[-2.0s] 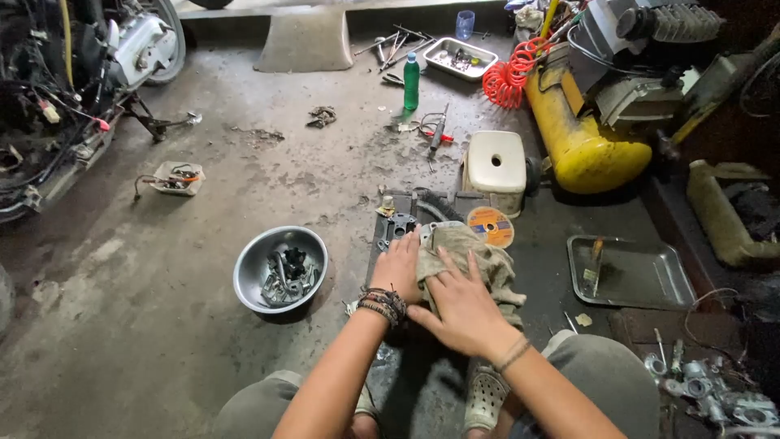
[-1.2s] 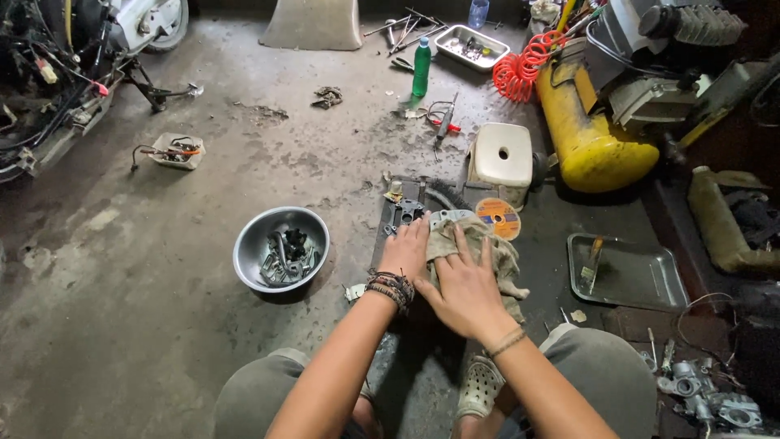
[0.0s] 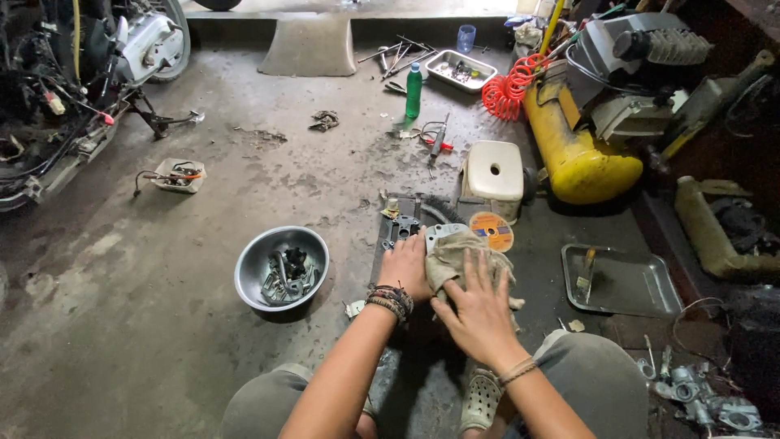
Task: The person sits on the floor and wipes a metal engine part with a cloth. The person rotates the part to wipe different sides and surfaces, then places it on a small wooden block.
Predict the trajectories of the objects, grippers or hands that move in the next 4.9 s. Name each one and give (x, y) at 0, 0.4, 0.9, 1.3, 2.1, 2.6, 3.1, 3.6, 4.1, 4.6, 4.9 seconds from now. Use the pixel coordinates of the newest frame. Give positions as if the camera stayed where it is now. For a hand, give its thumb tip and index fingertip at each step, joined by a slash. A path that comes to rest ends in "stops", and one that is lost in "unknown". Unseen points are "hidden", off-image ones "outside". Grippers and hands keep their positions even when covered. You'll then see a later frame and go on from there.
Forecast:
dirty beige cloth: (463, 260) (476, 287) (488, 291) (523, 276) (465, 271) (460, 269) (460, 270) (518, 279) (518, 270) (538, 295) (531, 292)
silver engine cylinder head: (441, 237) (449, 254) (452, 254) (449, 254) (440, 250) (437, 250) (439, 249) (443, 254) stops
left hand: (439, 278)/(424, 226) (453, 301)/(421, 228) (450, 298)/(420, 227) (443, 298)/(424, 223) (435, 293)/(422, 228) (433, 294)/(422, 229) (433, 293)/(422, 229) (441, 294)/(422, 229) stops
right hand: (431, 301)/(436, 281) (472, 291)/(489, 289) (508, 263)/(497, 266) (582, 276)/(576, 263) (434, 299)/(447, 298) (433, 297)/(446, 296) (434, 294)/(444, 288) (576, 270)/(574, 262) (568, 255)/(563, 253) (575, 266)/(575, 245) (524, 265)/(542, 241)

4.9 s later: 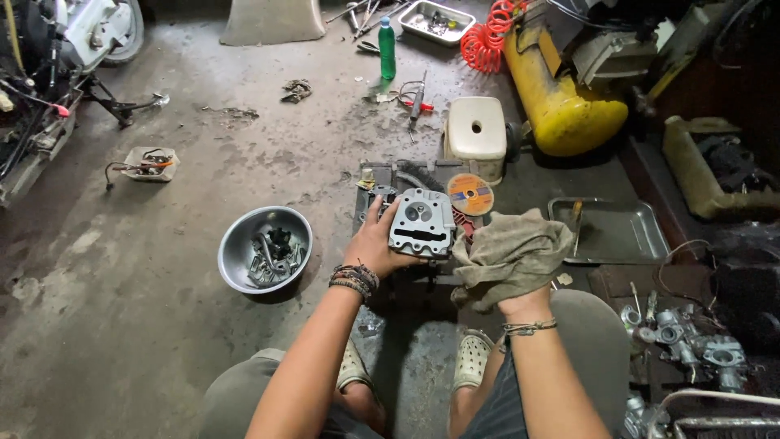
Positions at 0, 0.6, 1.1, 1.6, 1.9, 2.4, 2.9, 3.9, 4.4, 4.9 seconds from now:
dirty beige cloth: (509, 254) (442, 266) (430, 263) (430, 268) (417, 262) (439, 275) (430, 274) (432, 267) (434, 263) (435, 261)
silver engine cylinder head: (423, 222) (422, 220) (422, 217) (422, 218) (419, 213) (424, 218) (422, 218) (414, 216) (409, 217) (406, 223)
left hand: (423, 264)/(400, 199) (418, 260)/(401, 198) (418, 258)/(400, 198) (413, 255)/(400, 198) (397, 242)/(398, 199) (416, 262)/(400, 200) stops
right hand: (501, 227)/(519, 201) (431, 282)/(449, 238) (424, 284)/(426, 245) (427, 279)/(428, 254) (417, 277)/(411, 249) (471, 287)/(456, 247) (450, 269)/(444, 226) (428, 239)/(433, 203) (412, 224)/(422, 196) (405, 216)/(419, 189)

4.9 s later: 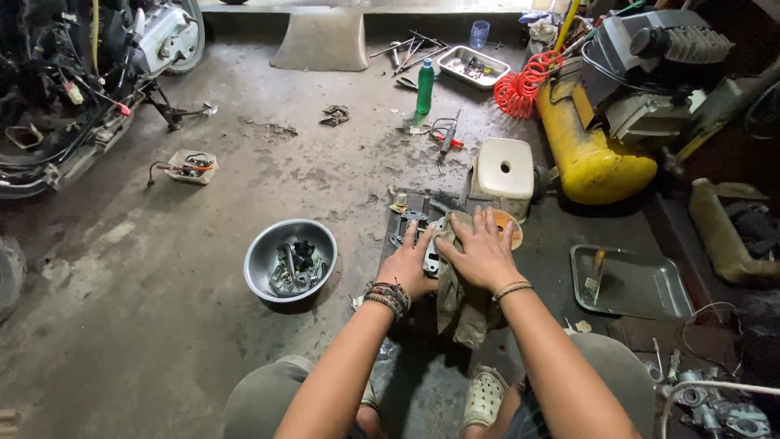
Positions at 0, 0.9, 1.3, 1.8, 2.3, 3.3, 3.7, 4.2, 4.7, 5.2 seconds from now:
dirty beige cloth: (461, 290) (456, 282) (439, 255) (439, 248) (448, 251) (451, 255) (454, 255) (460, 273) (463, 287) (468, 289)
silver engine cylinder head: (435, 250) (432, 256) (434, 248) (437, 239) (447, 232) (448, 232) (450, 231) (448, 245) (452, 247) (454, 249)
left hand: (441, 283)/(433, 227) (436, 282)/(429, 230) (437, 273)/(416, 212) (438, 274)/(422, 218) (428, 269)/(430, 225) (425, 268)/(434, 225) (420, 266)/(434, 226) (443, 281)/(433, 226) (439, 285)/(433, 227) (448, 290)/(433, 228)
right hand: (436, 243)/(451, 219) (428, 241)/(453, 213) (417, 254)/(442, 224) (405, 262)/(431, 232) (405, 279)/(426, 249) (406, 288)/(425, 256) (411, 296)/(426, 262) (452, 308)/(459, 267) (466, 299)/(485, 260) (482, 288)/(484, 283)

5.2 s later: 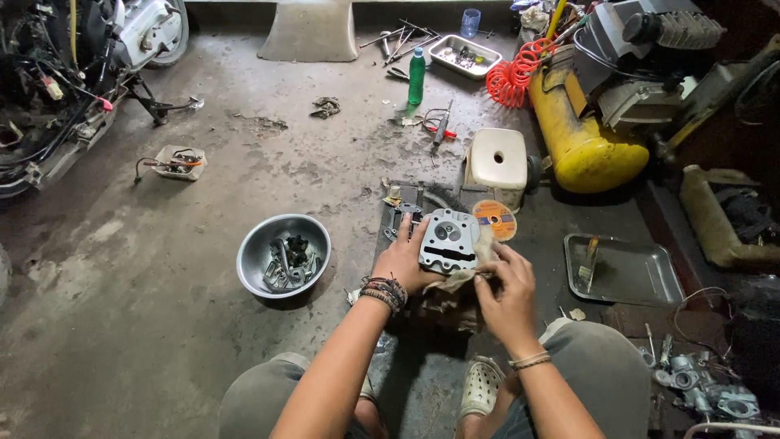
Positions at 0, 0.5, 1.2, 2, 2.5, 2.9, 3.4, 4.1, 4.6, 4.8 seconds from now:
dirty beige cloth: (463, 280) (484, 289) (454, 286) (451, 272) (452, 267) stops
right hand: (478, 279)/(479, 274) (516, 273)/(511, 268) (437, 294)/(461, 241) (429, 281)/(455, 234) (431, 277)/(458, 231) (432, 280)/(459, 237) (439, 267)/(462, 227) (434, 250)/(456, 211) (431, 247)/(454, 211) (435, 256)/(453, 222)

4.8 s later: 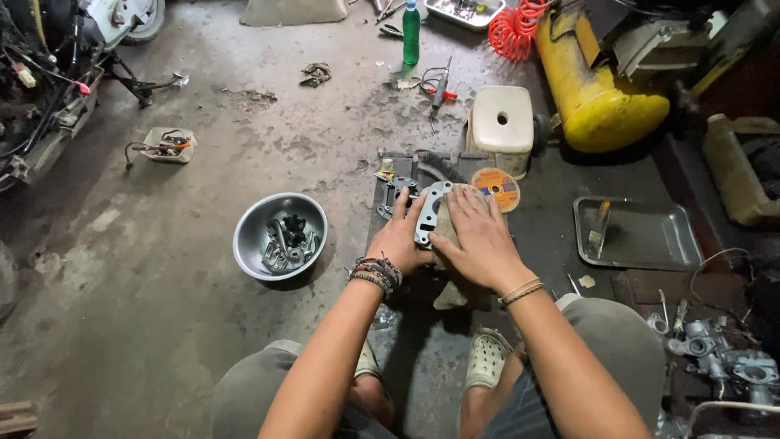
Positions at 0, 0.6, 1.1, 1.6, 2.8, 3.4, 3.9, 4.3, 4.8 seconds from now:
dirty beige cloth: (451, 244) (448, 237) (449, 241) (457, 271) (461, 257) (464, 260) (453, 242) (458, 246) (451, 233)
right hand: (429, 236)/(448, 196) (428, 222)/(454, 187) (433, 221)/(447, 190) (415, 220)/(434, 183) (408, 228)/(431, 188) (409, 233)/(431, 190) (449, 249)/(459, 205) (440, 285)/(450, 229) (436, 258)/(458, 215)

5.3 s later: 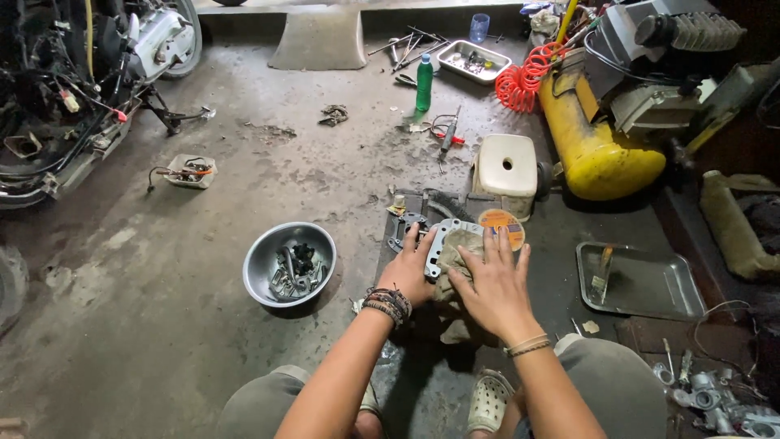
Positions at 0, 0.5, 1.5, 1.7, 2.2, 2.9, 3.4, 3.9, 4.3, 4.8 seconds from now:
right hand: (448, 273)/(460, 253) (443, 266)/(448, 246) (442, 265)/(451, 246) (442, 264)/(453, 248) (458, 269)/(467, 247) (435, 267)/(449, 245) (443, 273)/(451, 254) (443, 273)/(453, 254) (463, 271)/(468, 253) (457, 280)/(482, 249)

